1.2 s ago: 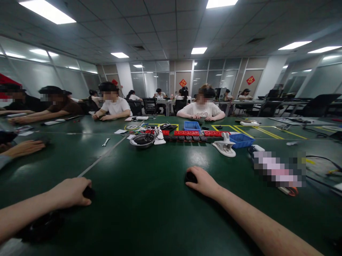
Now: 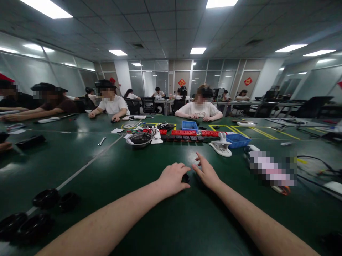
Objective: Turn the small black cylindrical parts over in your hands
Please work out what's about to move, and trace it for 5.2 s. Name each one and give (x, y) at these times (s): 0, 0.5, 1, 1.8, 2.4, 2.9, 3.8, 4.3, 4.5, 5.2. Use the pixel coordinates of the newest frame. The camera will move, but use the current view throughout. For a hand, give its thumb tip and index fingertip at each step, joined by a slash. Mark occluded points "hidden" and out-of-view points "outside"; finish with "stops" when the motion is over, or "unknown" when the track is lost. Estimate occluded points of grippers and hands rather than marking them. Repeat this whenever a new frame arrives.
black cylindrical ring cap: (185, 178) (169, 174) (111, 180) (56, 188) (64, 194) (63, 195) hidden hidden hidden hidden
black cylindrical connector assembly: (331, 246) (331, 246) (331, 246) (331, 246) (331, 246) (331, 246) (331, 246) (331, 246) (289, 223) (198, 174)
left hand: (190, 188)/(192, 169) (170, 182)/(173, 170) (112, 188)/(117, 179) (69, 188)/(71, 178) (69, 200)/(85, 178) (72, 195)/(81, 185) (212, 201)/(208, 180) (211, 199)/(209, 180) (211, 199)/(208, 181) (197, 174)/(195, 164)
right hand: (193, 164)/(196, 152) (194, 163)/(194, 155) (192, 168)/(191, 161) (192, 169)/(191, 162) (191, 170)/(191, 165) (191, 170)/(190, 166) (200, 157)/(198, 165) outside unknown

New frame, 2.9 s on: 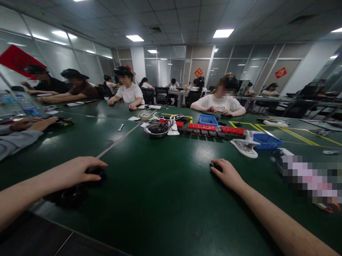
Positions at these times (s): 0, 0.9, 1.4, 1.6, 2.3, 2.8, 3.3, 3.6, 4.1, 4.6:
black cylindrical connector assembly: outside outside outside outside (222, 172) (211, 169) (209, 170) stops
left hand: (101, 174)/(107, 166) (239, 204)/(233, 181) (238, 202)/(235, 181) (237, 201)/(233, 181) (224, 172)/(219, 161) (215, 181)/(212, 169) (214, 179)/(208, 171) (214, 178)/(207, 171) (206, 174)/(205, 171) (212, 178)/(206, 170)
right hand: (212, 167)/(211, 163) (226, 155)/(222, 163) outside unknown

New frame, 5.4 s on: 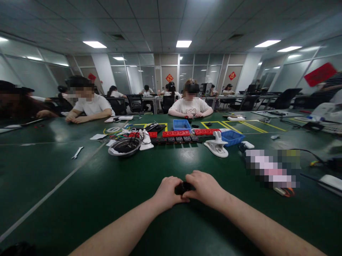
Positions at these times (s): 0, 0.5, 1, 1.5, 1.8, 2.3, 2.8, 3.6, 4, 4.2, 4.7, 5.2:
left hand: (190, 201)/(183, 190) (190, 203)/(185, 185) (189, 196)/(191, 182) (187, 192)/(183, 182) (186, 190)/(185, 179) (186, 192)/(189, 180) (186, 193)/(186, 182) (186, 193)/(187, 184) (188, 194)/(189, 184) (187, 193)/(189, 183) (187, 190)/(184, 182) (188, 196)/(188, 186)
right hand: (185, 195)/(189, 186) (187, 178)/(194, 183) (194, 198)/(185, 187) (183, 196)/(189, 192) (182, 195)/(187, 184) (190, 197)/(185, 188) (187, 198)/(185, 186) (191, 198)/(184, 190) (190, 199)/(185, 191) (189, 199)/(183, 191) (184, 191)/(189, 187) (192, 202)/(184, 192)

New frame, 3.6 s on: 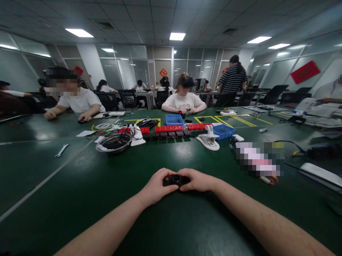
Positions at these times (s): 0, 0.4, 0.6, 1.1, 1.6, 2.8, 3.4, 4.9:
right hand: (181, 191)/(175, 184) (180, 192)/(176, 185) (180, 192)/(174, 184) (175, 185)/(180, 180) (182, 195)/(174, 185) (179, 194)/(173, 182) stops

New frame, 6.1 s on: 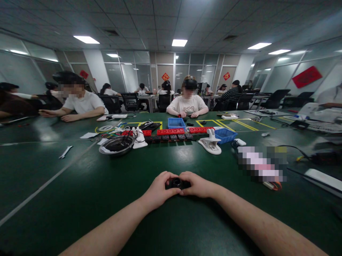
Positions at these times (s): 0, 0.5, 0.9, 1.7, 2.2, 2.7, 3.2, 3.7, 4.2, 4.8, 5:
right hand: (180, 195)/(176, 187) (180, 194)/(177, 188) (178, 196)/(182, 186) (181, 194)/(178, 188) (180, 194)/(177, 187) (180, 196)/(182, 187) (175, 193)/(177, 180) (181, 196)/(178, 188) (181, 196)/(178, 187) (177, 189)/(180, 185) (175, 195)/(177, 183)

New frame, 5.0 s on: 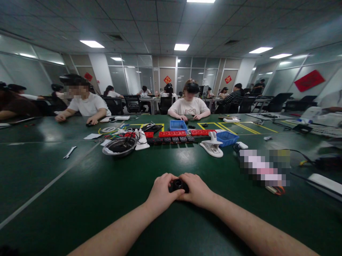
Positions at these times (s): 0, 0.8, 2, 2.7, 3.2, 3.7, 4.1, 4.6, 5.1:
left hand: (182, 191)/(178, 183) (183, 194)/(180, 185) (187, 198)/(183, 186) (181, 189)/(179, 181) (181, 193)/(182, 182) (184, 195)/(181, 184) (183, 195)/(181, 184) (183, 189)/(180, 181) (183, 191)/(181, 178)
right hand: (177, 197)/(179, 185) (181, 198)/(183, 190) (185, 200)/(179, 192) (178, 190)/(182, 188) (184, 200)/(177, 186) (183, 197)/(183, 191) (181, 198)/(181, 188) (179, 197)/(177, 184) (185, 199)/(178, 187)

